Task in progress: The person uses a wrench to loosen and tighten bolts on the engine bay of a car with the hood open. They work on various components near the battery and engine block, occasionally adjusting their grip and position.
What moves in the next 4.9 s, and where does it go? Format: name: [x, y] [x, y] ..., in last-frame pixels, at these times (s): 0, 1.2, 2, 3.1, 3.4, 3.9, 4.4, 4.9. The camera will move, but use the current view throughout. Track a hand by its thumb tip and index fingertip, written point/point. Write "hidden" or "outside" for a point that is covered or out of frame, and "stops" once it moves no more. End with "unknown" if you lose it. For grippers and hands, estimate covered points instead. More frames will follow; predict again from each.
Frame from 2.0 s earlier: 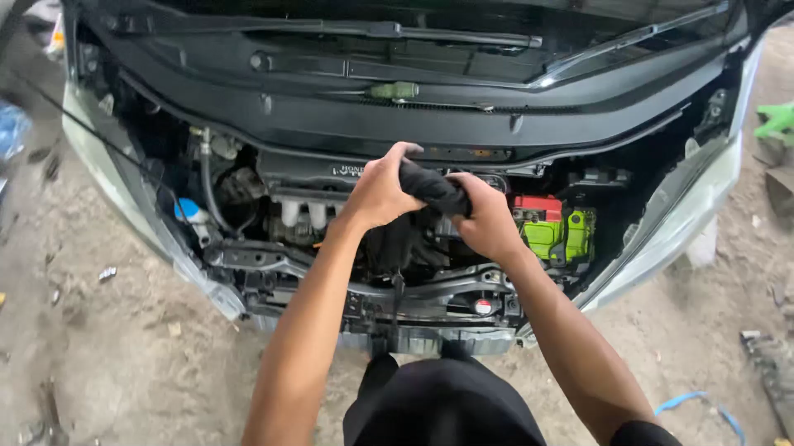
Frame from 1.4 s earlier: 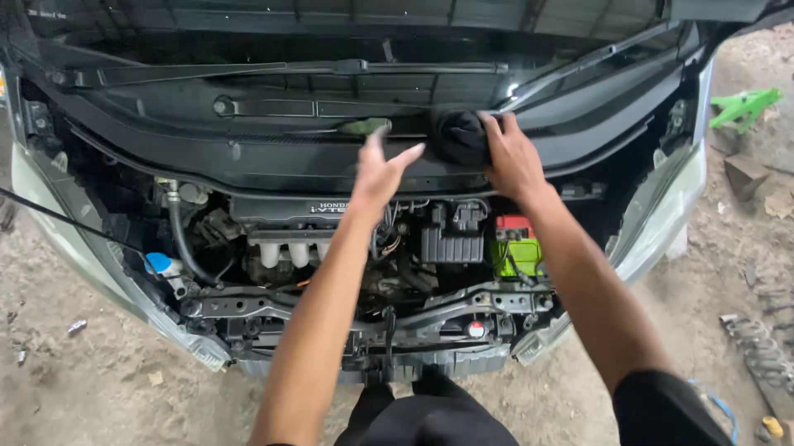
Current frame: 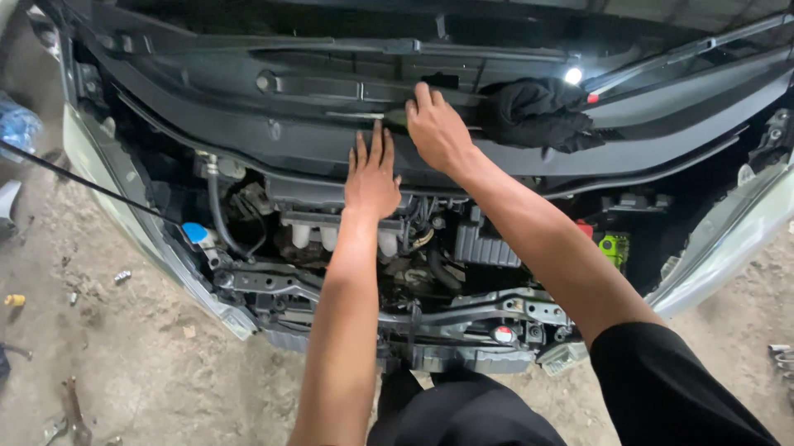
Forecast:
green-handled screwdriver: [391, 118] [433, 237] [427, 222] stops
left hand: [397, 179]/[387, 133] [427, 213]/[433, 201] [426, 209]/[438, 198] [422, 215]/[437, 201] [421, 215]/[438, 199] stops
right hand: [416, 120]/[416, 104] [426, 242]/[436, 260] [415, 232]/[436, 226] [412, 225]/[431, 229] [426, 217]/[432, 230] [415, 231]/[437, 219] [413, 223]/[438, 221] [426, 225]/[431, 233]

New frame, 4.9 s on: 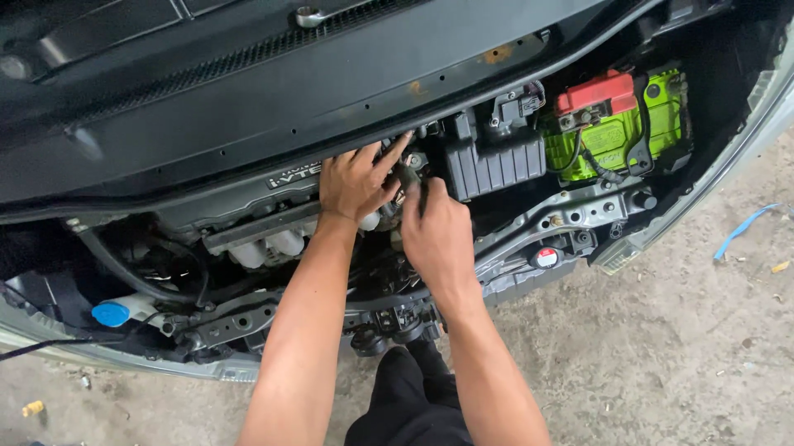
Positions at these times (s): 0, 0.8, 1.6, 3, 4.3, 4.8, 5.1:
green-handled screwdriver: [407, 180] [411, 186] [411, 186] [441, 197] [411, 186] [415, 182] [414, 181]
right hand: [409, 190]/[420, 195] [393, 203]/[430, 182] [410, 190]/[424, 196] [436, 218]/[445, 199] [393, 210]/[426, 187] [418, 194]/[425, 198] [405, 199]/[428, 194]

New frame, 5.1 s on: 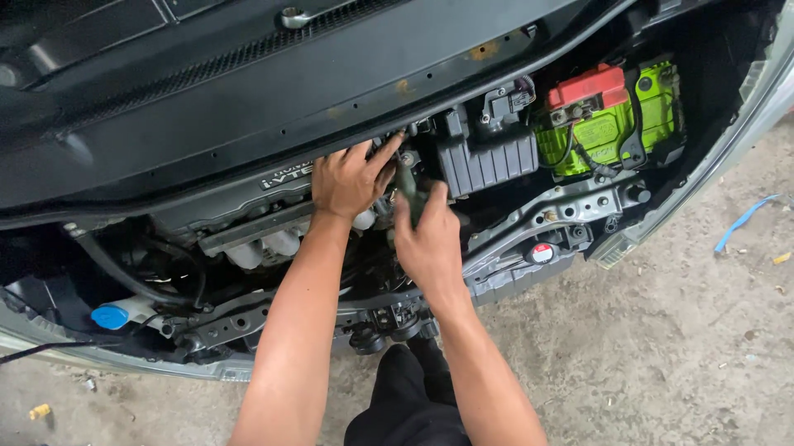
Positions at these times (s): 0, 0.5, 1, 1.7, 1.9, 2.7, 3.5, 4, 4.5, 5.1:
right hand: [395, 197]/[419, 191] [411, 189]/[410, 199] [380, 205]/[421, 182] [378, 201]/[417, 187] [412, 186]/[412, 199] [390, 202]/[423, 186] [415, 185]/[414, 203] [393, 199]/[412, 188] [399, 188]/[414, 188] [418, 192]/[412, 207]

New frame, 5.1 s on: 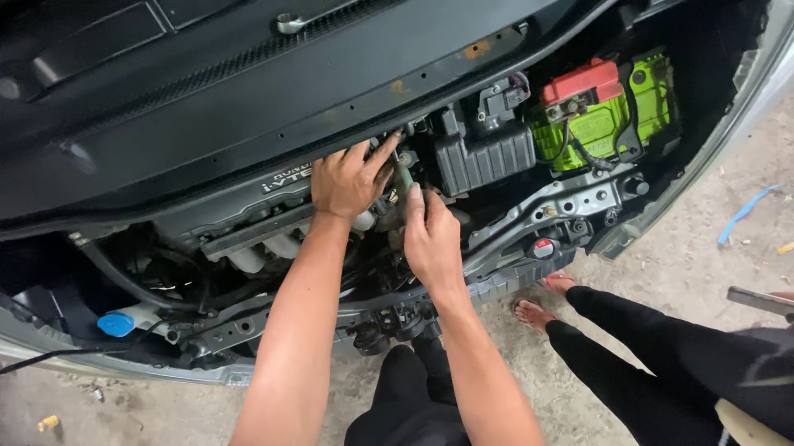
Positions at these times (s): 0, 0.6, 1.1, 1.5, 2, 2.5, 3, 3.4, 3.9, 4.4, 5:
green-handled screwdriver: [403, 177] [404, 182] [405, 183] [406, 186] [412, 188] [455, 197] [441, 166] [434, 152] [442, 155] [444, 146] [437, 155]
left hand: [385, 164]/[397, 143] [387, 162]/[398, 139] [391, 164]/[395, 141] [393, 164]/[397, 138] [398, 164]/[401, 135] [394, 163]/[392, 135] [392, 160]/[388, 134] [388, 157]/[393, 134] [426, 132]/[435, 111] [410, 130]/[416, 108] [425, 129]/[422, 110]
right hand: [415, 189]/[410, 204] [399, 198]/[414, 196] [400, 187]/[416, 184] [387, 197]/[418, 189] [422, 198]/[417, 196] [456, 208]/[461, 200] [439, 186]/[461, 168] [444, 161]/[446, 155] [456, 162]/[453, 182] [472, 140]/[469, 142] [457, 149]/[456, 163]

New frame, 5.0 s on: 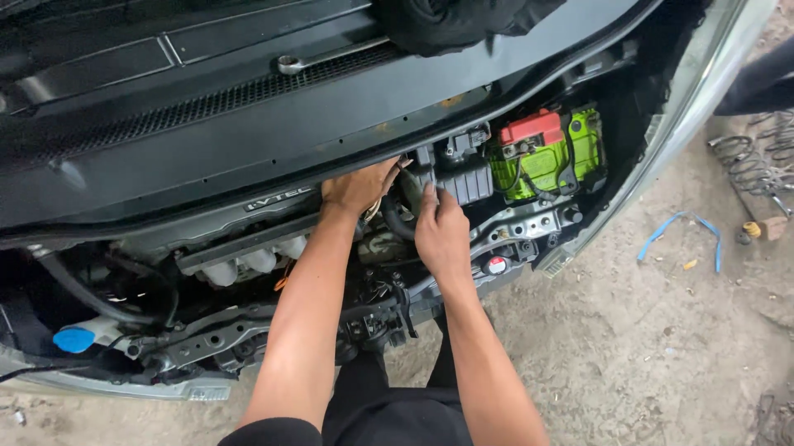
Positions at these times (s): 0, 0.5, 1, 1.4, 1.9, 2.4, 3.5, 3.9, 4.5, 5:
green-handled screwdriver: [412, 188] [411, 188] [411, 187] [410, 186] [411, 186] [409, 185] [410, 183] [425, 209] [463, 205] [460, 178]
left hand: [400, 162]/[398, 145] [411, 164]/[402, 150] [409, 164]/[400, 149] [410, 163]/[399, 150] [402, 164]/[399, 144] [406, 167]/[401, 144] [407, 164]/[401, 142] [410, 167]/[407, 140] [400, 174]/[418, 151] [430, 164]/[427, 141]
right hand: [430, 186]/[427, 195] [427, 184]/[427, 189] [398, 200]/[428, 189] [415, 189]/[432, 190] [415, 185]/[431, 189] [424, 185]/[428, 195] [425, 188]/[423, 200] [438, 217]/[425, 209] [455, 219]/[470, 206] [464, 177]/[466, 198]

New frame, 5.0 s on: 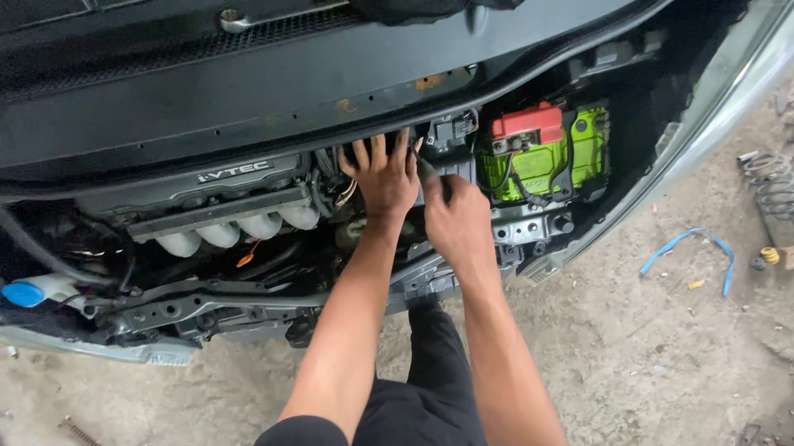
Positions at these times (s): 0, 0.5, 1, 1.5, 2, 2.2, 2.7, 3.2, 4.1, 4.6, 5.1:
green-handled screwdriver: [427, 175] [435, 165] [438, 156] [434, 170] [431, 169] [433, 175] [437, 173] [438, 168] [568, 228] [510, 163] [519, 146]
left hand: [408, 152]/[404, 127] [412, 146]/[409, 123] [413, 144]/[405, 123] [411, 147]/[410, 126] [410, 155]/[416, 127] [406, 147]/[415, 123] [410, 149]/[415, 127] [408, 153]/[412, 127] [492, 165]/[483, 131] [478, 136]/[493, 106] [463, 148]/[478, 118]
right hand: [429, 174]/[434, 197] [439, 164]/[446, 180] [448, 151]/[446, 176] [414, 183]/[451, 168] [447, 167]/[445, 196] [419, 188]/[454, 162] [427, 183]/[446, 191] [451, 173]/[448, 189] [569, 249]/[567, 264] [508, 167]/[497, 190] [511, 149]/[513, 165]

